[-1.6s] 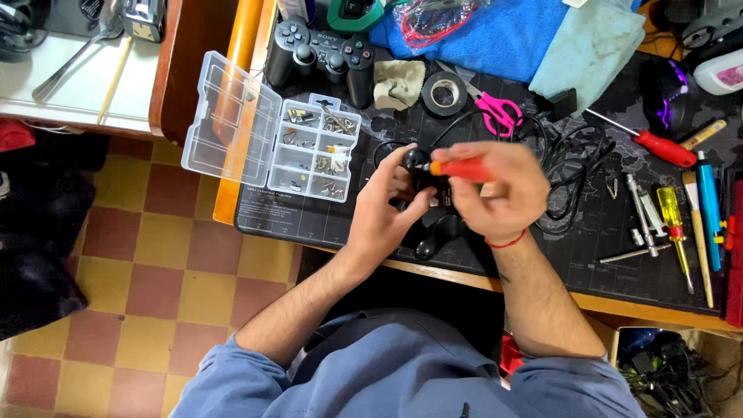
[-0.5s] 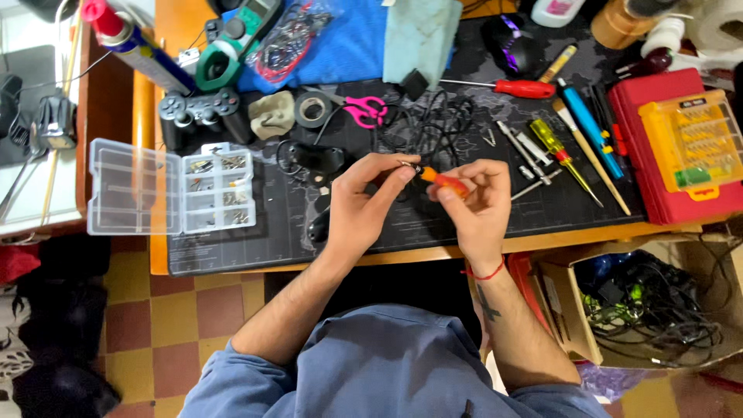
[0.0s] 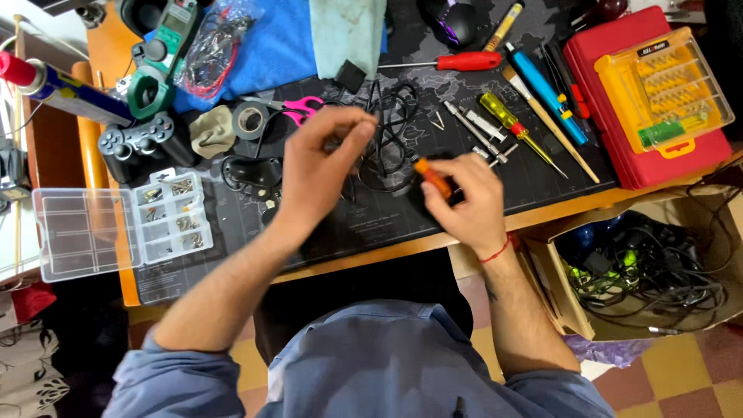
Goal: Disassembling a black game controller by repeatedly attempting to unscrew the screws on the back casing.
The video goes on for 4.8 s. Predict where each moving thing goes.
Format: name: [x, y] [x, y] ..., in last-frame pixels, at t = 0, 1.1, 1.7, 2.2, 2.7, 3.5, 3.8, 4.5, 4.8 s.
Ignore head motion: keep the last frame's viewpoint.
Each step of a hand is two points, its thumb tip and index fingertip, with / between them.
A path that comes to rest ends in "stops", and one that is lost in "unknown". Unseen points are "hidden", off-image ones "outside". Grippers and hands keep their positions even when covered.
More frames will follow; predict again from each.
orange-red screwdriver: [432, 178] [483, 152] [475, 146] [470, 151] [472, 153] [433, 179] [395, 189] [226, 141] [228, 122]
black wired game controller: [258, 186] [258, 186] [258, 186] [258, 186] [258, 186] [258, 186] [258, 186] [258, 186] [267, 202]
small metal screwdriver bit: [435, 123] hidden hidden [441, 133] [441, 139] [400, 163] [339, 165] [194, 169] [208, 157]
left hand: [370, 126]/[373, 118] [432, 132]/[430, 125] [434, 120]/[434, 120] [436, 131]/[439, 125] [434, 135]/[437, 134] [395, 176]/[400, 157] [349, 181]/[354, 167] [233, 181]/[205, 162] [254, 176]/[245, 156]
right hand: [422, 180]/[425, 164] [479, 155]/[483, 147] [473, 149]/[473, 135] [470, 154]/[463, 139] [471, 156]/[466, 138] [428, 184]/[426, 165] [389, 195]/[383, 177] [220, 147]/[202, 123] [227, 133]/[230, 101]

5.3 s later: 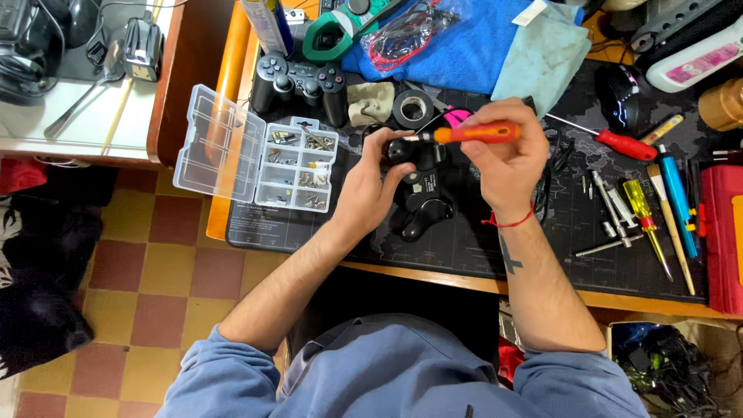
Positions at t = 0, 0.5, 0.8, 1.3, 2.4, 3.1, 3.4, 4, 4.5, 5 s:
orange-red screwdriver: [474, 134] [463, 165] [460, 166] [453, 169] [437, 180] [436, 176] [428, 175] [465, 134] [472, 136] [446, 183]
black wired game controller: [423, 186] [419, 196] [419, 195] [419, 197] [416, 203] [419, 203] [417, 204] [419, 195] stops
small metal screwdriver bit: [411, 138] [408, 161] [407, 161] [404, 163] hidden hidden hidden [405, 149] [411, 154] hidden
left hand: [413, 160]/[396, 132] [418, 172]/[402, 140] [421, 172]/[404, 137] [424, 176]/[406, 137] [426, 180]/[410, 138] [425, 177]/[410, 138] [423, 178]/[409, 141] [411, 168]/[396, 141] [416, 181]/[410, 142] [424, 180]/[408, 139]
right hand: [464, 138]/[484, 120] [445, 173]/[469, 150] [439, 175]/[462, 149] [430, 179]/[452, 152] [421, 195]/[443, 181] [441, 186]/[447, 183] [420, 181]/[432, 178] [472, 138]/[505, 109] [480, 143]/[509, 115] [443, 189]/[463, 186]

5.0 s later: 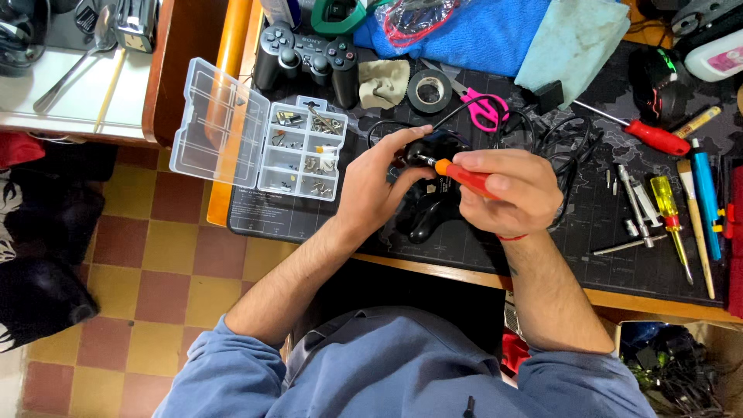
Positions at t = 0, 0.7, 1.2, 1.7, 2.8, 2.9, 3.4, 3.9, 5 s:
orange-red screwdriver: [467, 176] [452, 179] [448, 175] [443, 168] [589, 169] [588, 190] [635, 229] [681, 237] [691, 245]
black wired game controller: [432, 189] [427, 192] [427, 194] [428, 196] [441, 190] [447, 187] stops
small metal screwdriver bit: hidden hidden hidden hidden [534, 129] [538, 153] [626, 197] hidden hidden
left hand: [441, 171]/[426, 126] [434, 170]/[423, 128] [433, 169]/[422, 130] [432, 171]/[422, 134] [451, 157]/[444, 130] [483, 165]/[488, 144] [659, 192]/[677, 194] [620, 184]/[633, 185] [638, 178]/[661, 176]
right hand: [462, 182]/[486, 182] [442, 187]/[460, 181] [442, 185]/[445, 186] [433, 176]/[439, 176] [592, 176]/[621, 175] [590, 196]/[616, 196] [628, 237]/[651, 245] [679, 238]/[692, 249] [693, 246]/[707, 258]

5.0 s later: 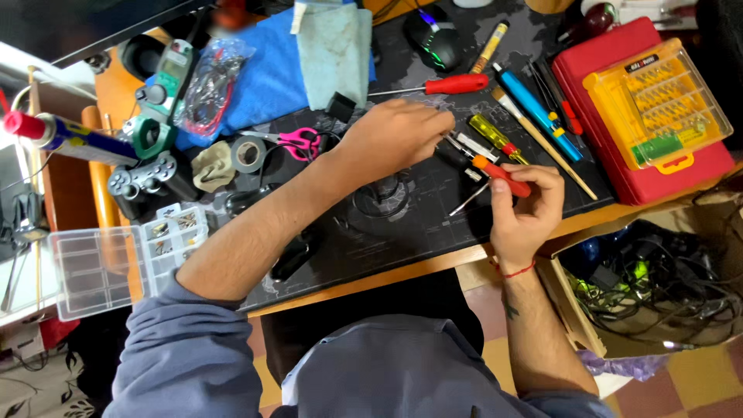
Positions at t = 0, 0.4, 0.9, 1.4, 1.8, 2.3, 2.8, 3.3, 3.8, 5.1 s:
orange-red screwdriver: [497, 174] [414, 165] [259, 121] [291, 119] [280, 126] [281, 132] [289, 121] [277, 142] [270, 153] [296, 177]
black wired game controller: [276, 230] [276, 230] [276, 230] [276, 230] [276, 230] [276, 230] [276, 230] [273, 229] [270, 227] [232, 229]
small metal screwdriver bit: hidden hidden hidden [235, 157] [236, 149] [238, 152] [265, 146] [263, 178] [254, 190] [261, 180]
left hand: [434, 136]/[446, 126] [315, 152]/[328, 156] [176, 151]/[189, 147] [219, 164]/[210, 158] [197, 159]/[192, 154] [198, 161]/[197, 158] [222, 197]/[173, 145] [247, 222]/[241, 188] [250, 203]/[245, 177] [206, 204]/[226, 176]
right hand: [499, 175]/[517, 178] [413, 170]/[433, 166] [255, 133]/[264, 92] [296, 117]/[305, 97] [283, 128]/[293, 105] [279, 135]/[295, 119] [293, 119]/[293, 108] [280, 135]/[280, 130] [269, 150]/[272, 135] [304, 190]/[318, 114]

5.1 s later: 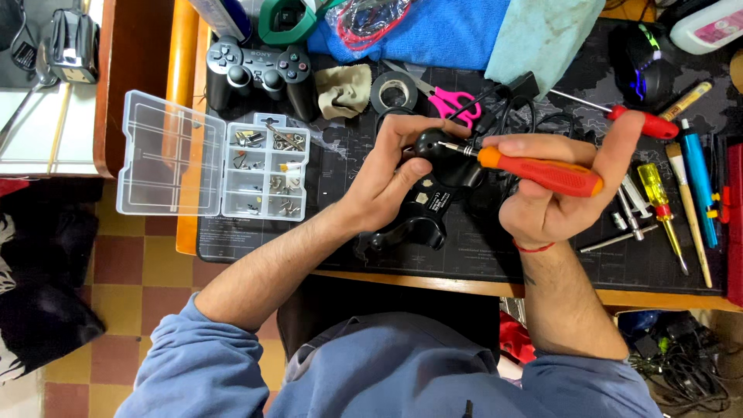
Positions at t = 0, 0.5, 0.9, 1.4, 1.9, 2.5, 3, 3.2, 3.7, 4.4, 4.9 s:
orange-red screwdriver: [534, 171] [527, 187] [516, 188] [502, 178] [498, 163] [488, 163] [486, 152] [483, 149] [485, 148] [484, 151] [476, 153]
left hand: [425, 159]/[440, 129] [427, 166]/[443, 131] [433, 159]/[444, 122] [438, 159]/[445, 121] [437, 151]/[441, 123] [437, 151]/[440, 122] [440, 152]/[438, 128] [439, 153]/[439, 130] [436, 148]/[434, 126] stops
right hand: [538, 189]/[636, 119] [523, 201]/[630, 147] [504, 202]/[596, 152] [478, 184]/[566, 133] [483, 170]/[510, 120] [473, 171]/[490, 157] [475, 153]/[498, 143] [476, 147]/[491, 135] [483, 158]/[504, 141] [473, 162]/[503, 132] [457, 157]/[474, 138]

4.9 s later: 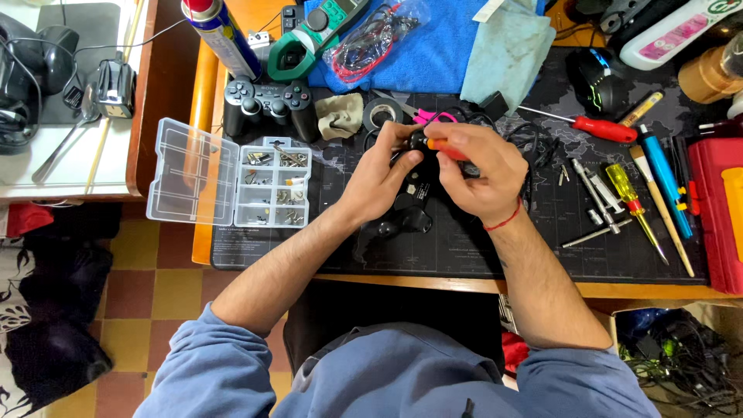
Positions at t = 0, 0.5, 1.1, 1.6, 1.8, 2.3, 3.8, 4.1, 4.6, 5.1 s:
right hand: [433, 153]/[443, 134] [454, 149]/[468, 130] [457, 142]/[468, 118] [444, 140]/[460, 117] [446, 142]/[462, 108] [444, 150]/[463, 124] [450, 144]/[460, 131] [450, 166]/[452, 143] [458, 154]/[469, 133] [446, 160]/[458, 133]

